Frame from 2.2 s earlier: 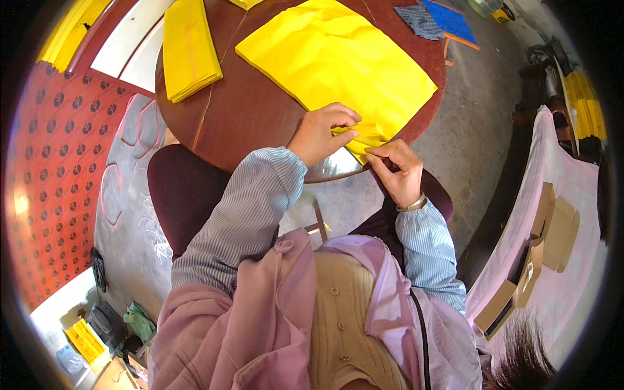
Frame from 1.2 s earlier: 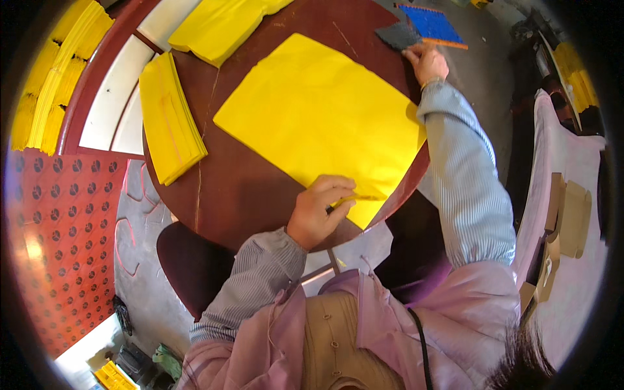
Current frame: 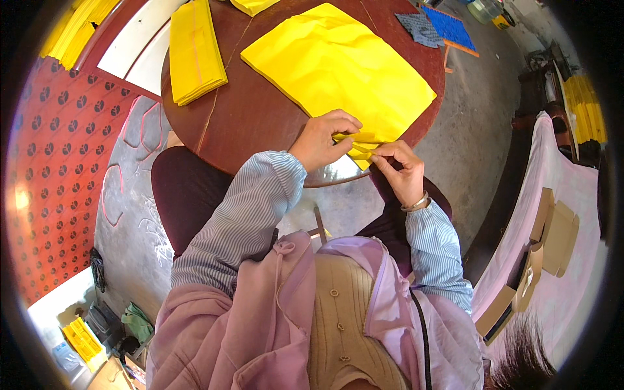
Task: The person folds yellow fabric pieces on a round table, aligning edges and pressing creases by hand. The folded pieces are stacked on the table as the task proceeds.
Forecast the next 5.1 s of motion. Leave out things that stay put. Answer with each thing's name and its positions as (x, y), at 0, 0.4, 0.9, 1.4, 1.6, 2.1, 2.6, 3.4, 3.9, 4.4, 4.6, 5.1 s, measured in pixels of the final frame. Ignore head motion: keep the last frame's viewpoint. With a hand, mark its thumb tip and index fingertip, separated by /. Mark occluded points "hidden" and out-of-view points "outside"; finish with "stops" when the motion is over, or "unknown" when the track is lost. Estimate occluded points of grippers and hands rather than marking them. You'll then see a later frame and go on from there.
bunch of yellow fabric sheets: (339, 73) (339, 74) (339, 73) (340, 73) (339, 73) (339, 73) (340, 73) (345, 71) (342, 94) (345, 108) (345, 102) (345, 102)
stack of wide yellow fabric sheets: hidden hidden hidden hidden hidden hidden hidden (349, 72) (348, 93) (340, 120) stops
left hand: (350, 141)/(354, 134) (353, 142)/(354, 133) (351, 143)/(354, 135) (353, 140)/(353, 132) (352, 139)/(352, 132) (349, 149)/(356, 138) (353, 140)/(352, 133) (332, 91)/(337, 82) (338, 132)/(351, 100) (275, 95)/(287, 92) (269, 70)/(274, 60) (275, 88)/(263, 63)
right hand: (375, 158)/(376, 152) (373, 159)/(379, 155) (372, 158)/(376, 154) (373, 159)/(377, 149) (373, 160)/(376, 153) (371, 158)/(376, 154) (379, 155)/(383, 152) (372, 157)/(362, 137) (395, 169)/(383, 149) (409, 157)/(403, 147) (419, 143)/(408, 142) (406, 138)/(423, 120)

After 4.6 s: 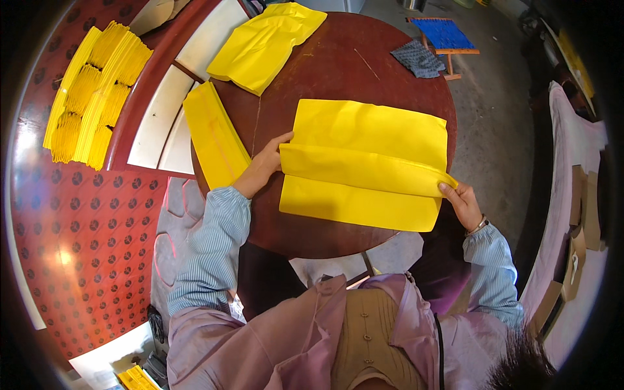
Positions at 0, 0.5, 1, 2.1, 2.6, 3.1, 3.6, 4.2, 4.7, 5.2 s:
bunch of yellow fabric sheets: (367, 166) (366, 165) (366, 166) (364, 158) (364, 154) (358, 146) (399, 186) (361, 174) stops
left hand: (291, 153)/(293, 136) (300, 165)/(283, 140) (300, 166)/(278, 136) (357, 163)/(327, 130) (335, 149)/(308, 122) (347, 149)/(340, 143) (359, 193)/(391, 123) (369, 148)/(384, 124) (381, 178)/(393, 154) (386, 183)/(398, 156)
right hand: (442, 185)/(433, 183) (428, 185)/(442, 160) (427, 183)/(444, 157) (364, 170)/(366, 143) (403, 171)/(410, 146) (399, 169)/(406, 142) (462, 156)/(453, 29) (415, 150)/(420, 140) (437, 195)/(437, 159) (432, 173)/(424, 156)

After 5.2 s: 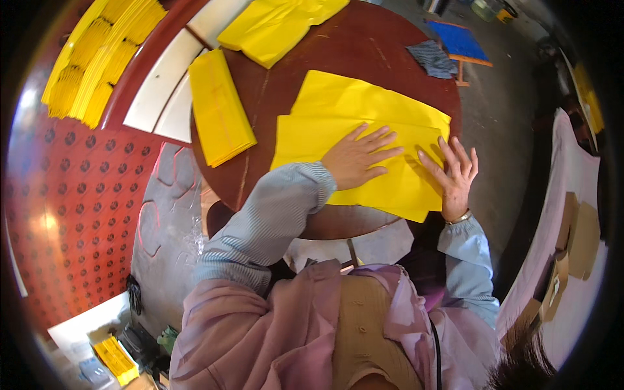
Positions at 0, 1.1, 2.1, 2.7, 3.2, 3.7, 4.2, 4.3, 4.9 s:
bunch of yellow fabric sheets: (359, 162) (361, 146) (357, 147) (355, 146) (362, 144) (365, 137) (356, 135) stops
left hand: (384, 173)/(400, 148) (296, 160)/(281, 134) (296, 156)/(270, 136) (314, 151)/(324, 123) (356, 153)/(340, 118) (347, 135)/(330, 102) (330, 139)/(329, 132) (327, 140)/(323, 138) (315, 137)/(320, 132)
right hand: (431, 170)/(426, 152) (431, 164)/(436, 150) (435, 169)/(435, 158) (432, 169)/(428, 155) (420, 158)/(420, 139) (405, 142)/(414, 118) (377, 149)/(378, 136) (377, 150)/(379, 144) (381, 152)/(384, 147)

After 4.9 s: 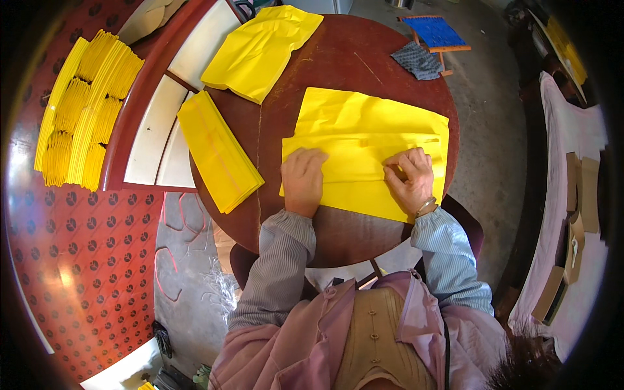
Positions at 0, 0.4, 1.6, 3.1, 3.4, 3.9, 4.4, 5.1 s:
left hand: (320, 166)/(325, 161) (319, 176)/(334, 167) (335, 183)/(346, 168) (337, 187)/(354, 173) (351, 185)/(373, 172) (321, 195)/(331, 187) (321, 183)/(318, 172) (333, 175)/(336, 146)
right hand: (387, 168)/(389, 162) (390, 173)/(384, 166) (421, 176)/(424, 171) (428, 180)/(433, 176) (423, 183)/(426, 178) (409, 193)/(413, 185) (420, 177)/(426, 178) (435, 180)/(437, 174)

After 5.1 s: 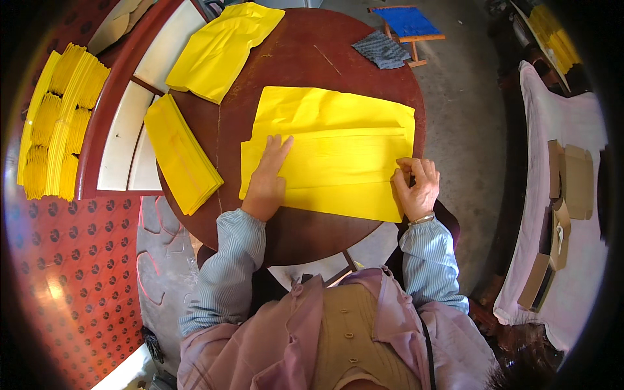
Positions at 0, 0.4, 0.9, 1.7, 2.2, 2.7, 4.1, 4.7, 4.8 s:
bunch of yellow fabric sheets: (325, 160) (327, 158) (324, 161) (321, 160) (320, 159) (321, 160) (178, 151) (180, 155) (191, 154)
left hand: (292, 171)/(293, 142) (323, 168)/(304, 134) (317, 172)/(292, 138) (302, 160)/(269, 132) (284, 156)/(254, 133) (323, 215)/(330, 200) (170, 126)/(163, 120) (199, 112)/(181, 101) (199, 111)/(181, 101)
right hand: (401, 171)/(403, 164) (399, 171)/(401, 158) (333, 165)/(340, 132) (357, 162)/(371, 125) (382, 147)/(380, 124) (391, 137)/(392, 126) (219, 171)/(217, 168) (222, 178)/(220, 181) (227, 191)/(224, 196)

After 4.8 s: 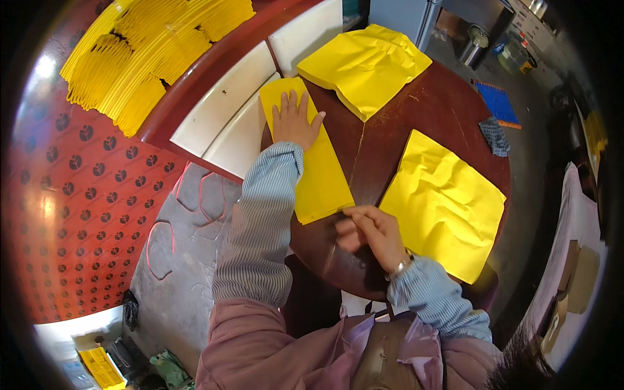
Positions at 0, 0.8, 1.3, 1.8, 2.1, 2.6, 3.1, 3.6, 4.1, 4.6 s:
stack of wide yellow fabric sheets: (446, 203) (446, 203) (446, 203) (446, 203) (441, 202) (460, 211) (452, 203) stops
left hand: (322, 114)/(302, 93) (311, 95)/(287, 75) (354, 123)/(345, 84) (419, 227)/(424, 197) (409, 204)/(413, 174) (439, 247)/(449, 247) (437, 259)/(446, 254) (442, 252)/(440, 247) (439, 257)/(444, 252) (442, 252)/(440, 247)
right hand: (355, 215)/(344, 218) (303, 229)/(302, 195) (487, 148)/(493, 138) (484, 139)/(492, 128) (482, 247)/(486, 238) (455, 272)/(457, 265) (456, 266)/(459, 260) stops

